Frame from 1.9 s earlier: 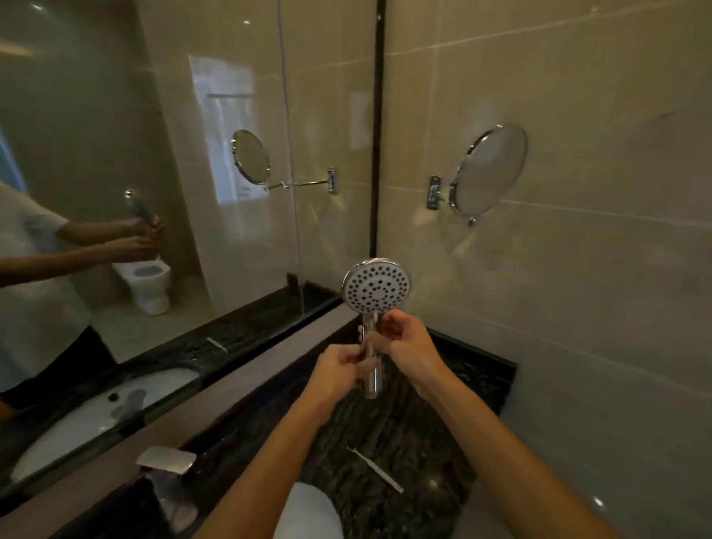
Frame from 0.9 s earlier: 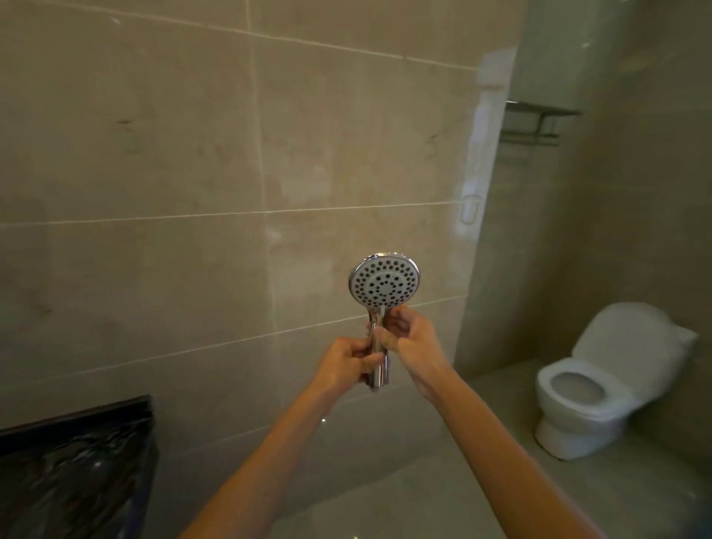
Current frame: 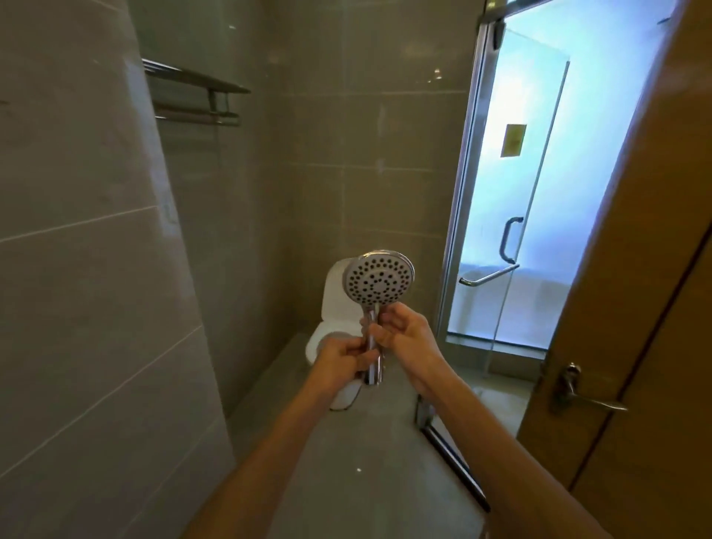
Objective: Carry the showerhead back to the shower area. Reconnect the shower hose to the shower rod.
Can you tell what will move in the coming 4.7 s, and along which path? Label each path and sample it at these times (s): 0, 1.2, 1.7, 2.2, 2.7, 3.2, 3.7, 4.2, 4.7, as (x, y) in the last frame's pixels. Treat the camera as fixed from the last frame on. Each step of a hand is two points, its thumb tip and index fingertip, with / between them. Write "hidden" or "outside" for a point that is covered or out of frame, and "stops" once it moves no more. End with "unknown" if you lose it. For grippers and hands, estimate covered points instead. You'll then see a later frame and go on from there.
chrome handheld showerhead: (377, 295) (462, 225) (487, 216) (529, 214) (595, 214) (641, 216) (669, 205) (689, 197) (711, 190)
left hand: (372, 355)/(375, 352) (456, 256)/(459, 256) (477, 240)/(480, 241) (516, 238)/(517, 241) (579, 237)/(580, 239) (622, 239)/(624, 240) (650, 225)/(651, 229) (668, 218)/(666, 223) (688, 213)/(691, 215)
right hand: (372, 328)/(370, 309) (454, 238)/(455, 232) (478, 227)/(480, 222) (516, 224)/(518, 218) (581, 226)/(584, 219) (625, 228)/(627, 221) (654, 217)/(654, 212) (671, 206)/(674, 206) (708, 194)/outside

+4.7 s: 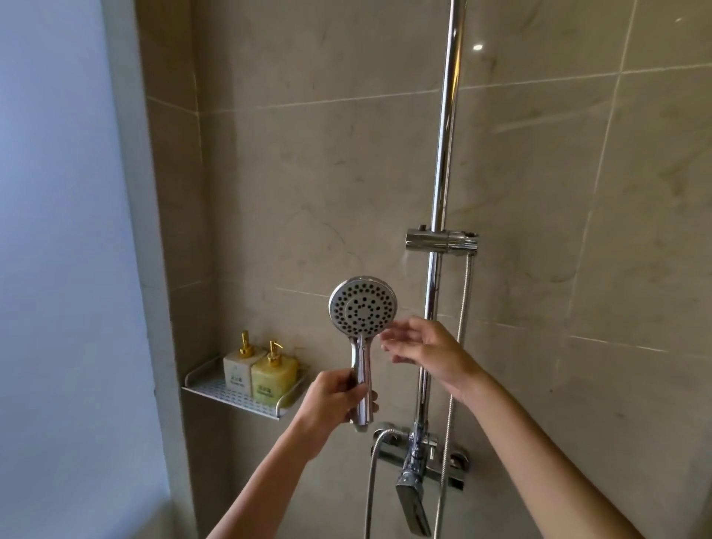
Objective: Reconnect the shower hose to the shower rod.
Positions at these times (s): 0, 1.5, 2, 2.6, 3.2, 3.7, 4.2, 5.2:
chrome handheld showerhead: (363, 323) (386, 309) (385, 307) (384, 305) (390, 303) (405, 300) (395, 299) (402, 301)
flexible metal shower hose: (448, 433) (459, 376) (466, 374) (471, 361) (478, 428) (436, 502) (422, 496) (420, 504)
left hand: (364, 390)/(370, 393) (389, 370)/(395, 373) (386, 367)/(392, 370) (385, 366)/(391, 368) (392, 366)/(398, 372) (405, 366)/(413, 370) (404, 366)/(409, 372) (415, 373)/(425, 376)
right hand: (385, 345)/(382, 332) (468, 279)/(460, 286) (477, 268)/(466, 274) (484, 244)/(478, 249) (482, 326)/(472, 332) (420, 423)/(416, 439) (410, 412)/(397, 426) (423, 416)/(404, 422)

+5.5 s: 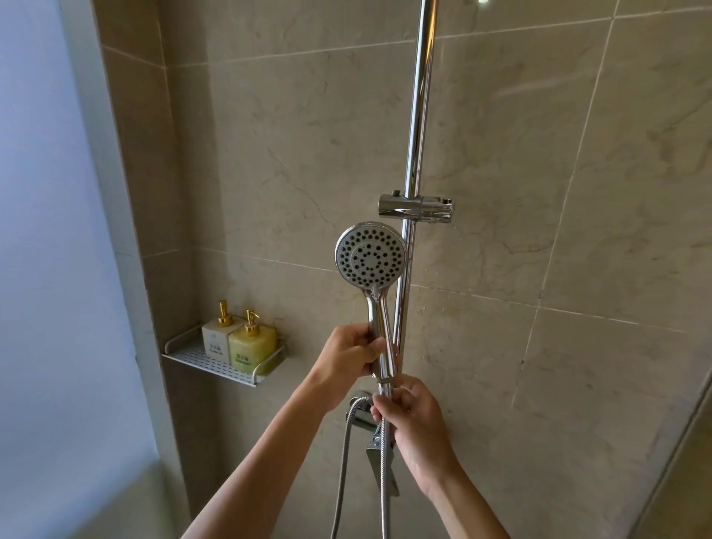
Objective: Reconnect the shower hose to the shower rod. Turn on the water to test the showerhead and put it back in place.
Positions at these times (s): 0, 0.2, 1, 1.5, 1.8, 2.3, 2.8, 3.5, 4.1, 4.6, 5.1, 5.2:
chrome handheld showerhead: (372, 273) (374, 274) (385, 269) (389, 270) (384, 270) (381, 267) (386, 274) (382, 274) (368, 286) (379, 298) (450, 360) (460, 374)
flexible metal shower hose: (385, 472) (386, 472) (390, 467) (391, 462) (392, 464) (387, 461) (387, 472) (398, 488) (371, 511) (386, 518) outside outside
left hand: (381, 348)/(387, 351) (381, 348)/(389, 350) (387, 346)/(396, 349) (390, 347)/(398, 350) (389, 348)/(397, 351) (386, 346)/(393, 349) (389, 354)/(399, 359) (394, 358)/(403, 363) (374, 372)/(384, 374) (388, 380)/(399, 385) (439, 438)/(454, 442) (452, 456)/(472, 458)
right hand: (371, 398)/(379, 384) (386, 394)/(373, 395) (391, 380)/(374, 386) (391, 390)/(372, 395) (379, 402)/(380, 394) (389, 392)/(373, 392) (384, 396)/(368, 400) (400, 410)/(389, 406) (377, 412)/(364, 424) (388, 438)/(387, 434) (468, 397)/(435, 397) (475, 404)/(438, 400)

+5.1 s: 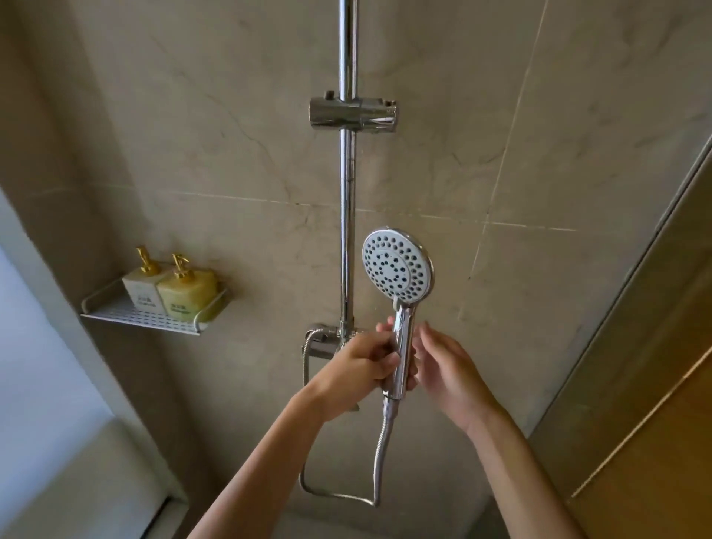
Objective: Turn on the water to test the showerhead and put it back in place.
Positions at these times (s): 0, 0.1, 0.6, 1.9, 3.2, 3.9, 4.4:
chrome handheld showerhead: (399, 284) (410, 298) (425, 364) (459, 470) (486, 507) stops
flexible metal shower hose: (367, 500) (367, 500) (306, 499) (326, 504) (317, 525) stops
left hand: (391, 362)/(405, 363) (404, 376)/(423, 375) (345, 407)/(355, 421) (339, 358)/(341, 395) (339, 361)/(340, 396) (340, 363)/(343, 401) (341, 364)/(343, 403)
right hand: (418, 320)/(385, 323) (425, 326)/(389, 326) (427, 394)/(413, 384) (464, 472)/(451, 486) (498, 505)/(478, 526) (492, 498)/(474, 524) (493, 500)/(472, 523)

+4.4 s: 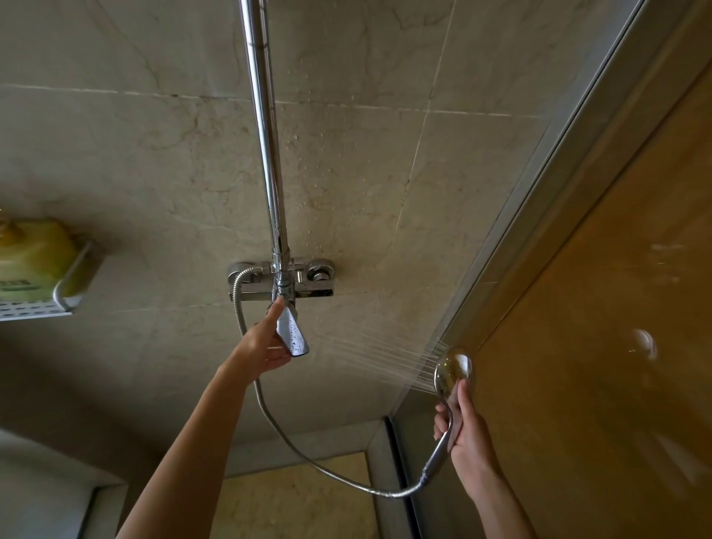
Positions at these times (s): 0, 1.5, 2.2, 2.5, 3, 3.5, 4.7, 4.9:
chrome handheld showerhead: (453, 387) (452, 382) (449, 379) (446, 379) (447, 374) (447, 361) (395, 236) (378, 218)
flexible metal shower hose: (311, 462) (307, 466) (306, 462) (306, 464) (301, 466) (299, 456) (352, 389) (352, 372)
chrome faucet lever: (290, 332) (290, 331) (291, 331) (292, 332) (294, 335) (295, 330) (276, 320) (276, 320)
left hand: (285, 301)/(293, 339) (290, 306)/(291, 341) (290, 306)/(292, 341) (292, 303)/(293, 340) (291, 303)/(297, 337) (290, 311)/(298, 314) (381, 329)/(393, 323) (379, 316)/(392, 315)
right hand: (460, 380)/(446, 404) (459, 377)/(440, 397) (457, 373)/(436, 394) (453, 372)/(434, 394) (453, 369)/(434, 390) (452, 356)/(435, 378) (388, 264)/(382, 256) (377, 246)/(371, 237)

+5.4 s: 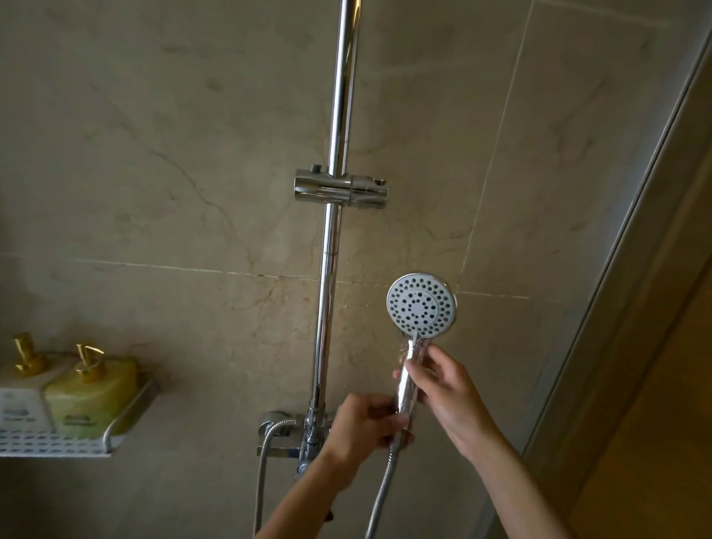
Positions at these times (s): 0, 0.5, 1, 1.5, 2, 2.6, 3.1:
chrome handheld showerhead: (419, 323) (415, 268) (433, 178) (442, 64) (423, 2) outside outside
flexible metal shower hose: (383, 492) (379, 429) (383, 363) (386, 307) (370, 284) (364, 277) (364, 271)
left hand: (406, 420)/(407, 421) (402, 358)/(402, 361) (398, 329)/(406, 330) (391, 322)/(402, 328) (374, 287)/(385, 294) (363, 284)/(375, 287) (360, 281)/(373, 284)
right hand: (402, 358)/(401, 343) (400, 302)/(396, 300) (412, 220)/(407, 217) (417, 125)/(407, 122) (401, 73)/(389, 67) (403, 70)/(393, 62) (405, 61)/(394, 53)

